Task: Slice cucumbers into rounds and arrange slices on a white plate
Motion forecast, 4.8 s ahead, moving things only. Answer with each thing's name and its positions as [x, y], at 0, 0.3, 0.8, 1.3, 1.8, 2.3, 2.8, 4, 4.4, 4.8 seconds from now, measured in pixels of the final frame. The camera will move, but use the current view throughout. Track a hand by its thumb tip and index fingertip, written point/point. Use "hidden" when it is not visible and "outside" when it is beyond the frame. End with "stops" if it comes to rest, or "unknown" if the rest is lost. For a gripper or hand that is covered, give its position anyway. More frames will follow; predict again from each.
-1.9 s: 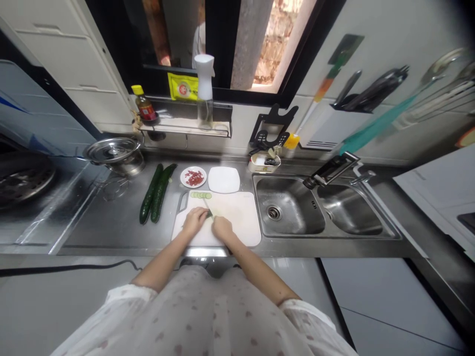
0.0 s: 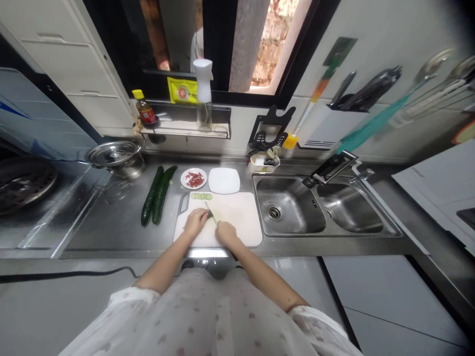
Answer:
steel cleaver with black handle: [213, 217] [217, 223] [222, 229] [232, 222] [231, 225] [225, 227] [231, 225] [230, 216] [221, 215] [215, 214]
thin cucumber slice: hidden hidden hidden hidden [213, 214] [193, 198] [179, 184] stops
left hand: [207, 214]/[210, 213] [208, 213]/[210, 213] [207, 213]/[209, 212] [204, 214]/[205, 211] [214, 213]/[213, 206] [195, 200]/[195, 200] [180, 188]/[181, 185] [194, 202]/[195, 199] [206, 216]/[208, 214] [207, 216]/[210, 213]
right hand: [220, 228]/[218, 228] [225, 237]/[223, 237] [230, 242]/[229, 242] [244, 232]/[241, 224] [240, 232]/[237, 219] [240, 235]/[236, 225] [243, 235]/[240, 223] [236, 225]/[236, 230] [227, 224]/[227, 226] [222, 223]/[221, 225]

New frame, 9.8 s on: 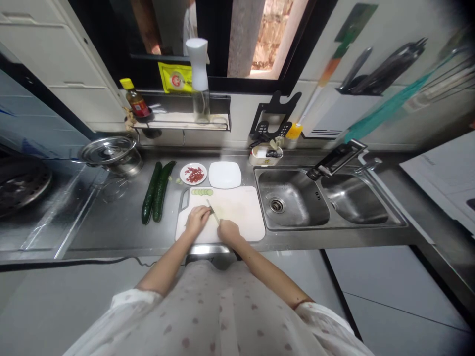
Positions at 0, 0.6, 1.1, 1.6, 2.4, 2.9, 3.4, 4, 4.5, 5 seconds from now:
steel cleaver with black handle: [215, 215] [213, 213] [216, 217] [212, 209] [215, 216] [212, 209] [218, 219] [230, 218] [232, 219] [235, 222]
thin cucumber slice: hidden hidden hidden hidden hidden hidden hidden [222, 210] [219, 213] [212, 203]
left hand: [209, 212]/[211, 210] [209, 212]/[211, 210] [208, 212]/[211, 210] [208, 212]/[212, 209] [208, 212]/[211, 210] [208, 212]/[211, 210] [208, 212]/[211, 209] [202, 206]/[201, 200] [220, 214]/[220, 210] [211, 202]/[210, 202]
right hand: [222, 226]/[220, 226] [222, 225]/[220, 225] [224, 230]/[222, 230] [220, 222]/[218, 221] [225, 229]/[222, 229] [219, 221]/[218, 221] [227, 234]/[225, 233] [244, 224]/[240, 217] [242, 224]/[238, 214] [249, 228]/[246, 219]

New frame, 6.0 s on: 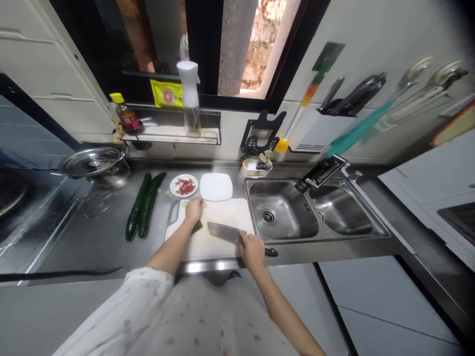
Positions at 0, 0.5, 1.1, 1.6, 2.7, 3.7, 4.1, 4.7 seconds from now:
steel cleaver with black handle: [229, 233] [228, 233] [221, 227] [209, 221] [203, 220] [205, 227] [202, 222] [206, 229]
left hand: [200, 203]/[203, 203] [201, 203]/[202, 203] [192, 222]/[194, 220] [199, 229]/[200, 224] stops
right hand: [243, 243]/[240, 231] [243, 243]/[239, 231] [234, 237]/[231, 231] [215, 231]/[216, 234] [211, 233]/[210, 233] [214, 240]/[212, 239] [210, 236]/[208, 235] [215, 244]/[213, 243]

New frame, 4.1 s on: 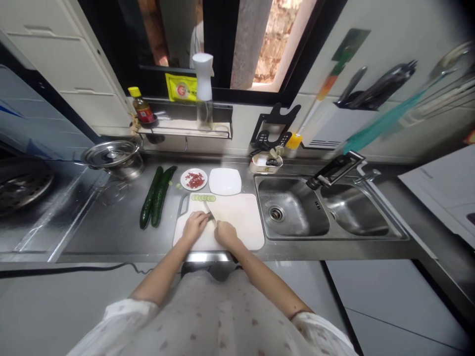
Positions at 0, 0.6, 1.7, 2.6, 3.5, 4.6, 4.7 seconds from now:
right hand: [219, 228]/[217, 227] [224, 236]/[222, 236] stops

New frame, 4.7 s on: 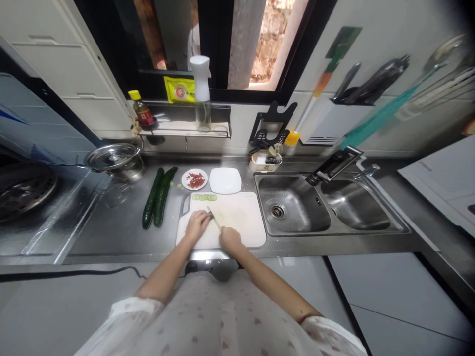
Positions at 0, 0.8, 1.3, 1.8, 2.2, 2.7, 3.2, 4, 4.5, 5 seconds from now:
steel cleaver with black handle: [215, 220] [216, 222] [217, 221] [225, 228] [234, 223] [233, 221] [237, 226] stops
thin cucumber slice: hidden hidden hidden hidden [223, 213] [221, 213] [224, 216] [216, 197] stops
left hand: [208, 217]/[212, 215] [208, 217]/[212, 215] [209, 217]/[212, 215] [208, 217]/[211, 215] [207, 217]/[208, 212] [215, 210]/[216, 205] [224, 216]/[224, 216] [212, 196]/[214, 196] stops
right hand: [224, 234]/[222, 234] [225, 235]/[223, 235] [225, 236]/[223, 235] [236, 240]/[233, 240] [245, 233]/[243, 230] [244, 231]/[243, 219] [250, 236]/[248, 224] stops

